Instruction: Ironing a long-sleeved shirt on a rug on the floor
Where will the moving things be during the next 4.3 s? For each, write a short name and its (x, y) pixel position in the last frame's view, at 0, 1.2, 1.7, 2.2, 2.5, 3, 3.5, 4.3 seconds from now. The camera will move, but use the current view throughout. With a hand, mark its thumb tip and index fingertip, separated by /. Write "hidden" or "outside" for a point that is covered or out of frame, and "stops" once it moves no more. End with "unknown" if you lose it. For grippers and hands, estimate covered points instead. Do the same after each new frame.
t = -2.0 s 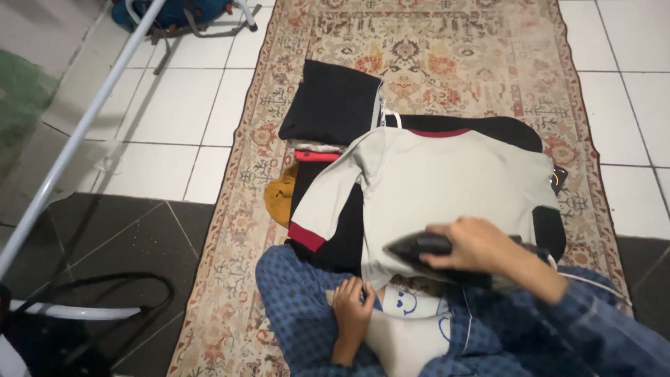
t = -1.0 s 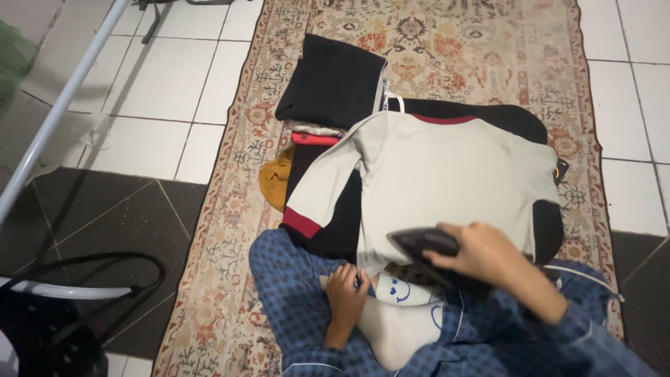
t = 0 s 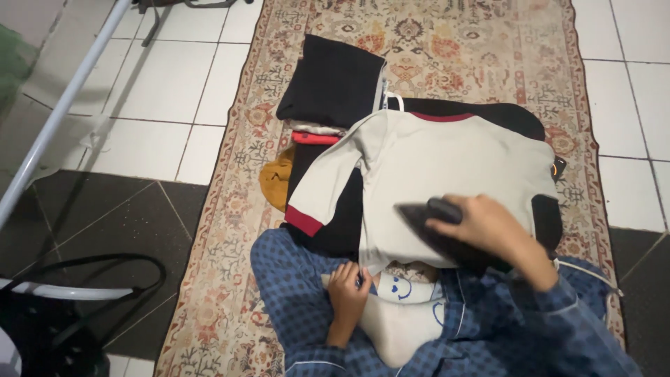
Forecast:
black clothes iron: (452, 232) (428, 243) (488, 174) (432, 236) (458, 176) (442, 229) (465, 180) (437, 238)
right hand: (431, 225)/(441, 210) (409, 239)/(424, 221) (466, 149)/(487, 145) (417, 237)/(425, 221) (431, 160)/(449, 146) (422, 230)/(428, 212) (442, 167)/(458, 152) (424, 244)/(430, 227)

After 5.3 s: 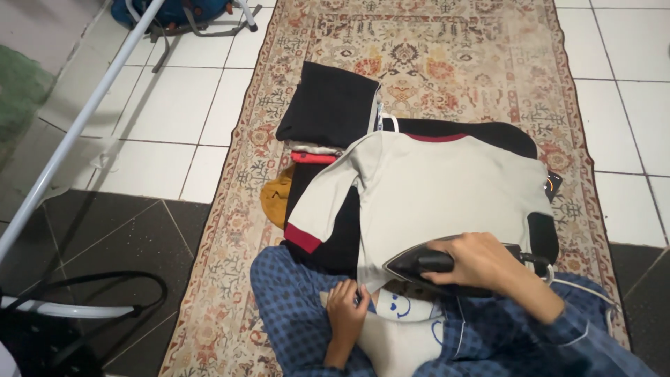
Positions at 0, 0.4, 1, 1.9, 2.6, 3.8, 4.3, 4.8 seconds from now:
black clothes iron: (442, 267) (468, 196) (445, 263) (445, 247) (456, 195) (449, 229) (444, 222) (445, 216)
right hand: (431, 275)/(430, 255) (443, 180)/(460, 169) (436, 275)/(439, 253) (429, 254)/(433, 233) (432, 182)/(444, 163) (431, 231)/(440, 217) (426, 219)/(435, 203) (423, 213)/(432, 199)

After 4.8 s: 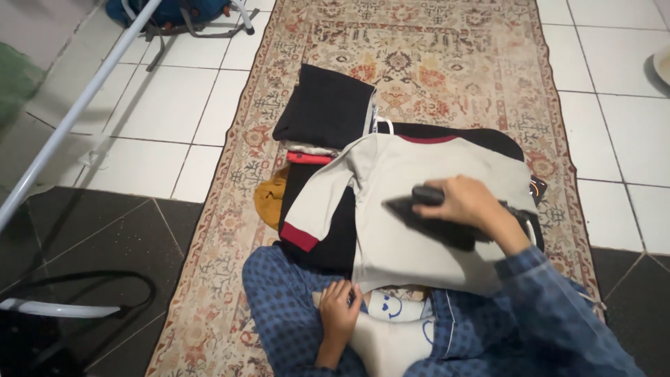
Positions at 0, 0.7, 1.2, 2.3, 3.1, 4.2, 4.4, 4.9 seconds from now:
black clothes iron: (437, 216) (431, 193) (429, 259) (427, 261) (427, 221) (427, 221) (433, 263) (447, 193)
right hand: (415, 212)/(424, 199) (407, 183)/(422, 172) (415, 269)/(413, 245) (414, 271)/(415, 248) (408, 220)/(416, 205) (408, 221)/(415, 207) (421, 277)/(419, 252) (425, 175)/(441, 161)

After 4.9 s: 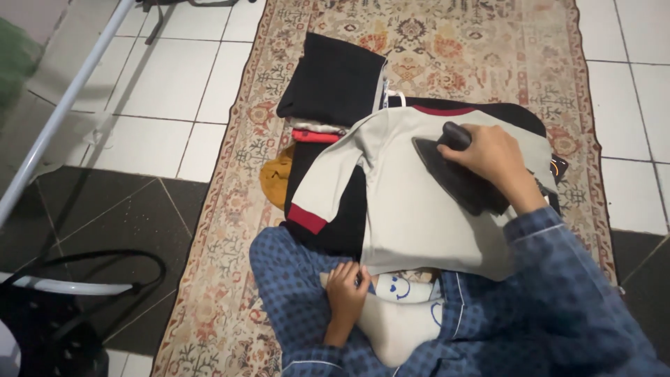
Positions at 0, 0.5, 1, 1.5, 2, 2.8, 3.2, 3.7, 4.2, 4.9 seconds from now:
black clothes iron: (462, 172) (449, 252) (472, 177) (444, 241) (454, 191) (439, 236) (444, 173) (440, 244) (438, 178) (469, 225)
right hand: (439, 153)/(456, 137) (436, 262)/(437, 243) (449, 159)/(465, 143) (429, 248)/(432, 230) (430, 181)/(443, 164) (426, 241)/(433, 222) (420, 163)/(432, 145) (427, 259)/(430, 235) (413, 165)/(429, 154) (450, 218)/(461, 196)

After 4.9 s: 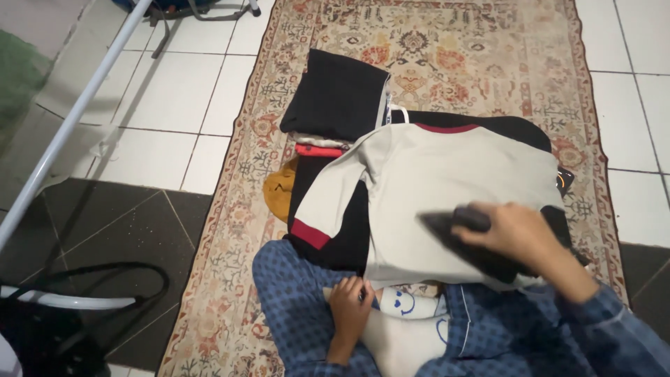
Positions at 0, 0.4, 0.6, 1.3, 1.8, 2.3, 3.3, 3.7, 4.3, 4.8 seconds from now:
black clothes iron: (475, 241) (491, 205) (474, 237) (520, 217) (430, 266) (456, 198) (453, 188) (444, 257) (445, 187) (444, 273)
right hand: (455, 234)/(466, 211) (468, 181)/(486, 169) (453, 229)/(463, 212) (503, 183)/(528, 185) (412, 265)/(420, 240) (433, 180)/(448, 164) (428, 173)/(442, 153) (428, 271)/(422, 248) (419, 175)/(431, 153) (429, 278)/(434, 257)

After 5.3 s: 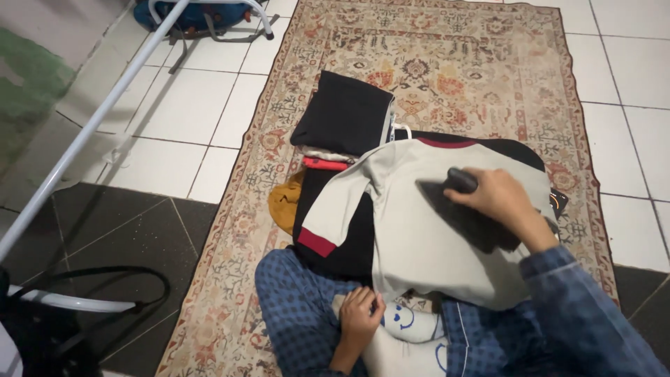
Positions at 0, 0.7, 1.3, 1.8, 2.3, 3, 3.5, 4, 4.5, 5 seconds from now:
black clothes iron: (468, 210) (457, 286) (488, 240) (462, 273) (503, 222) (439, 215) (438, 266) (460, 217) (447, 253) (502, 238)
right hand: (445, 197)/(458, 176) (444, 285)/(449, 264) (463, 223)/(474, 205) (444, 263)/(456, 245) (481, 197)/(498, 188) (415, 206)/(424, 184) (424, 272)/(425, 248) (437, 206)/(448, 185) (430, 252)/(437, 233) (479, 216)/(495, 203)

